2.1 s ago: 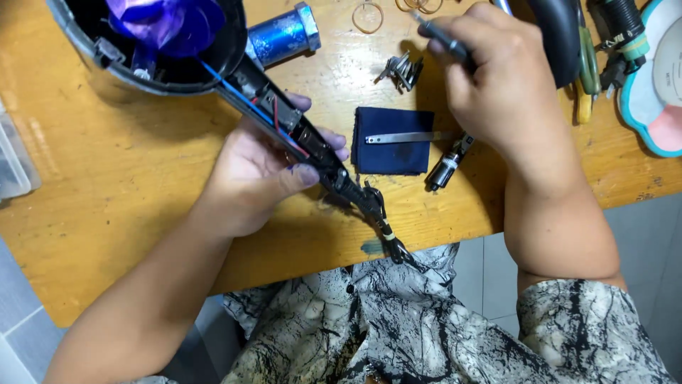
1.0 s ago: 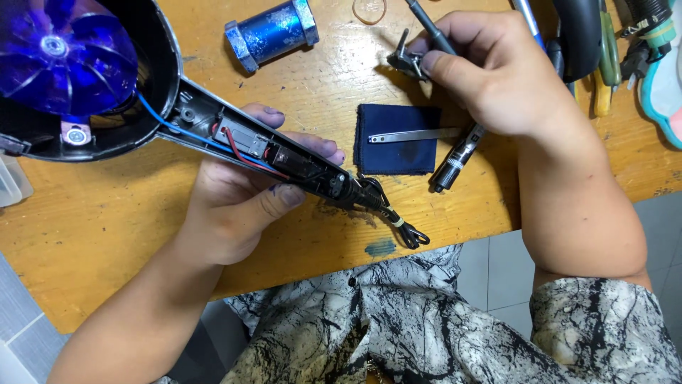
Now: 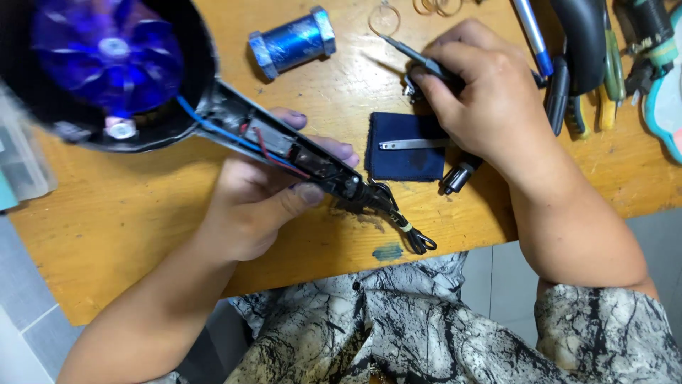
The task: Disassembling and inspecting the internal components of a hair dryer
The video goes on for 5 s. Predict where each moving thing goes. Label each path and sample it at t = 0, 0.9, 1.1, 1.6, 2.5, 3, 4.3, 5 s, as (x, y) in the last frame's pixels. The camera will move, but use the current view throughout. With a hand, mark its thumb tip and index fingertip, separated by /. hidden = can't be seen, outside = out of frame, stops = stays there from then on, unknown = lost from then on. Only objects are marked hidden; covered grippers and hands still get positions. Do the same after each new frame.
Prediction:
opened black hair dryer with purple fan and cord: (213, 109) (219, 110) (219, 109) (255, 94) (280, 71) (267, 70) (215, 72) (221, 72)
slim precision screwdriver: (428, 64) (491, 17) (488, 33) (425, 124) (392, 143) (380, 146) (368, 145) (371, 146)
small magnet with screws and bits stuck on it: (413, 85) (404, 58) stops
small silver screw: hidden (455, 55) (449, 70) (383, 153) (352, 154) hidden hidden hidden
left hand: (319, 191)/(303, 127) (320, 190)/(307, 129) (320, 192)/(306, 130) (338, 199)/(340, 147) (346, 175)/(348, 125) (348, 167)/(340, 125) (316, 152)/(302, 112) (317, 151)/(304, 114)
right hand: (418, 71)/(422, 55) (471, 45)/(456, 45) (463, 64)/(449, 64) (396, 147)/(388, 142) (372, 151)/(360, 149) (360, 159)/(349, 161) (377, 145)/(368, 128) (387, 136)/(372, 130)

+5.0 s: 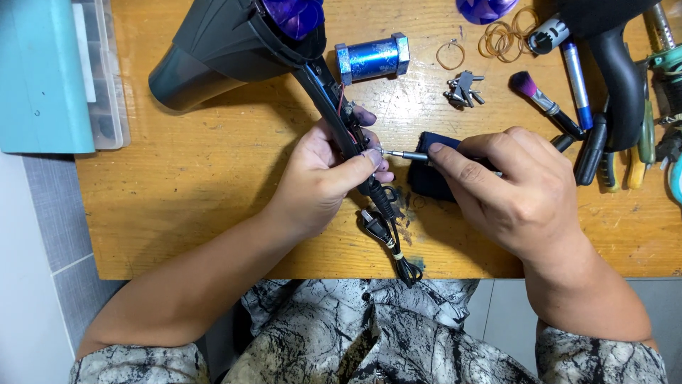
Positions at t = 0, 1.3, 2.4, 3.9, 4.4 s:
opened black hair dryer with purple fan and cord: (311, 73) (265, 93) (286, 138) (326, 117) (329, 112)
slim precision screwdriver: (429, 159) (466, 178) (442, 188) (425, 180) (424, 183)
left hand: (378, 155)/(371, 121) (372, 161)/(365, 107) (383, 179)/(381, 130) (379, 172)/(380, 127) (383, 173)/(378, 130)
right hand: (445, 153)/(435, 145) (482, 177)/(480, 178) (466, 193)/(457, 185) (454, 187)/(471, 191) (437, 184)/(470, 187)

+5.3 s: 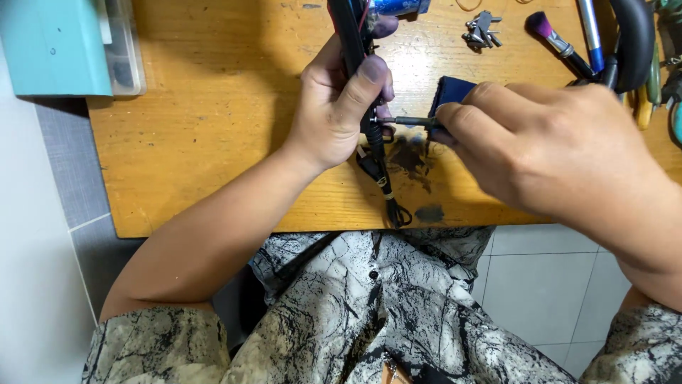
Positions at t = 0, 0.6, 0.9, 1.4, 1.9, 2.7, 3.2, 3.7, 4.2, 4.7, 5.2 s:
opened black hair dryer with purple fan and cord: (347, 19) (337, 21) (333, 19) (338, 13) (356, 13) (361, 19) outside outside outside outside outside
slim precision screwdriver: (432, 123) (420, 124) (419, 124) (422, 126) (440, 121) (458, 104) (424, 172) (421, 177) (428, 110) (426, 114) (430, 119)
small silver screw: (375, 119) (363, 121) (358, 121) (364, 122) (382, 123) hidden hidden hidden hidden hidden hidden
left hand: (381, 64)/(389, 29) (354, 50)/(374, 40) (348, 51)/(371, 41) (350, 49)/(371, 44) (358, 44)/(386, 45) (378, 48)/(388, 51) (358, 64)/(363, 49) (361, 70)/(380, 66) (334, 32)/(373, 20) (339, 31)/(375, 20) (360, 36)/(387, 28)
right hand: (460, 116)/(470, 118) (473, 117)/(440, 111) (459, 104)/(459, 121) (439, 118)/(462, 129) (456, 125)/(464, 108) (458, 117)/(462, 102) (385, 167)/(396, 132) (387, 164)/(388, 134) (444, 111)/(441, 93) (442, 114)/(434, 101) (437, 120)/(441, 101)

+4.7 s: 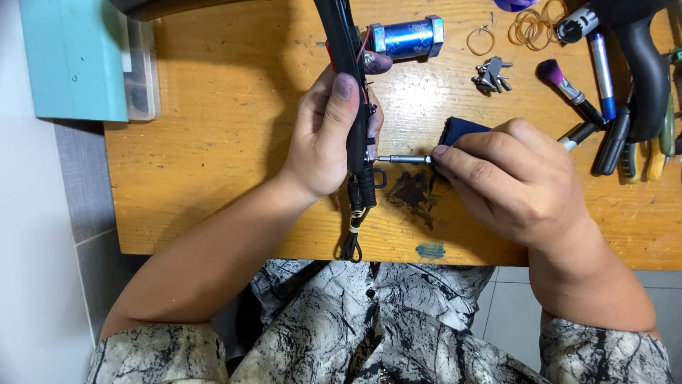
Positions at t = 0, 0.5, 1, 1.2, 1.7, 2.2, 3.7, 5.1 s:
opened black hair dryer with purple fan and cord: (334, 13) (352, 4) (366, 14) (366, 16) (361, 16) (371, 22) (367, 26) (382, 39)
slim precision screwdriver: (430, 160) (434, 164) (437, 162) (440, 164) (436, 163) (433, 166) (428, 170) (425, 175)
left hand: (347, 82)/(385, 68) (367, 86)/(396, 74) (377, 94)/(402, 80) (380, 94)/(404, 85) (374, 91)/(399, 84) (382, 96)/(402, 85) (401, 115)/(400, 82) (412, 122)/(407, 108)
right hand: (446, 160)/(439, 148) (441, 165)/(446, 148) (442, 168)/(452, 154) (440, 178)/(449, 149) (446, 167)/(449, 155) (438, 174)/(446, 162) (437, 170)/(435, 155) (425, 184)/(429, 184)

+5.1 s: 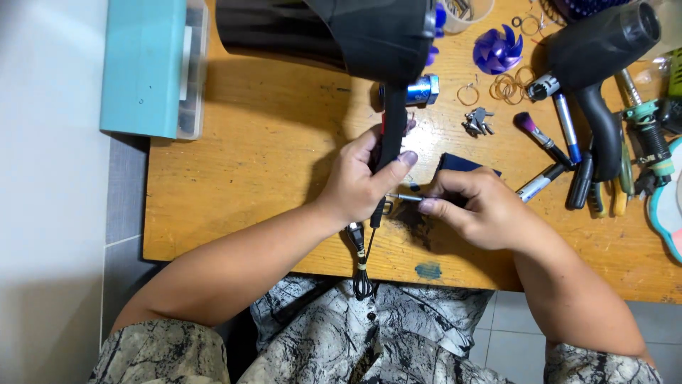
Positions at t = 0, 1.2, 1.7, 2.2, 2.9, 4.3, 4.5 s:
opened black hair dryer with purple fan and cord: (394, 87) (387, 68) (383, 60) (378, 106) (363, 40) (375, 58) (375, 61)
slim precision screwdriver: (424, 199) hidden hidden hidden (432, 170) (426, 169) (425, 170)
left hand: (415, 150)/(412, 140) (409, 131)/(404, 127) (400, 127)/(397, 127) (401, 128)/(390, 135) (372, 103)/(393, 77) (383, 107)/(395, 108) (384, 107)/(401, 101)

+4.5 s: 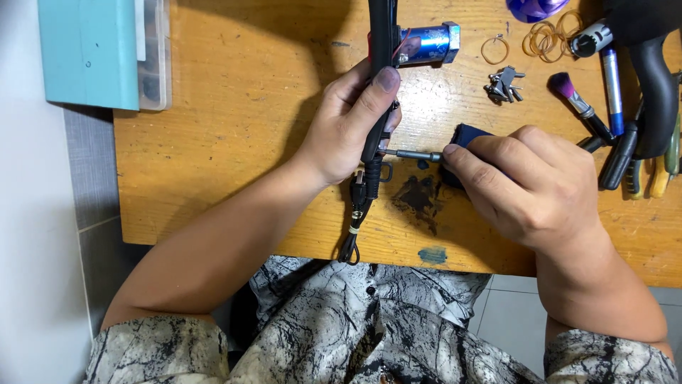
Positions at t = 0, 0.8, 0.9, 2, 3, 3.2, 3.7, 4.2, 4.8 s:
opened black hair dryer with purple fan and cord: (383, 13) (400, 16) (408, 23) (414, 73) (391, 58) (377, 21) outside outside (387, 9)
slim precision screwdriver: (439, 157) (439, 165) (437, 168) (433, 172) (454, 165) (469, 142) (445, 155) (440, 156) (436, 165)
left hand: (392, 78)/(414, 66) (407, 104)/(410, 96) (412, 113)/(420, 74) (428, 141)/(412, 131) (425, 123)/(417, 111) (402, 105)/(410, 108) (356, 74)/(386, 24) (369, 83)/(385, 32) (395, 105)/(403, 95)
right hand: (463, 154)/(450, 148) (441, 176)/(445, 167) (439, 176)/(446, 177) (440, 175)/(442, 184) (459, 174)/(461, 169) (467, 156)/(465, 146) (462, 161)/(455, 153) (459, 158)/(456, 147) (451, 167)/(450, 154)

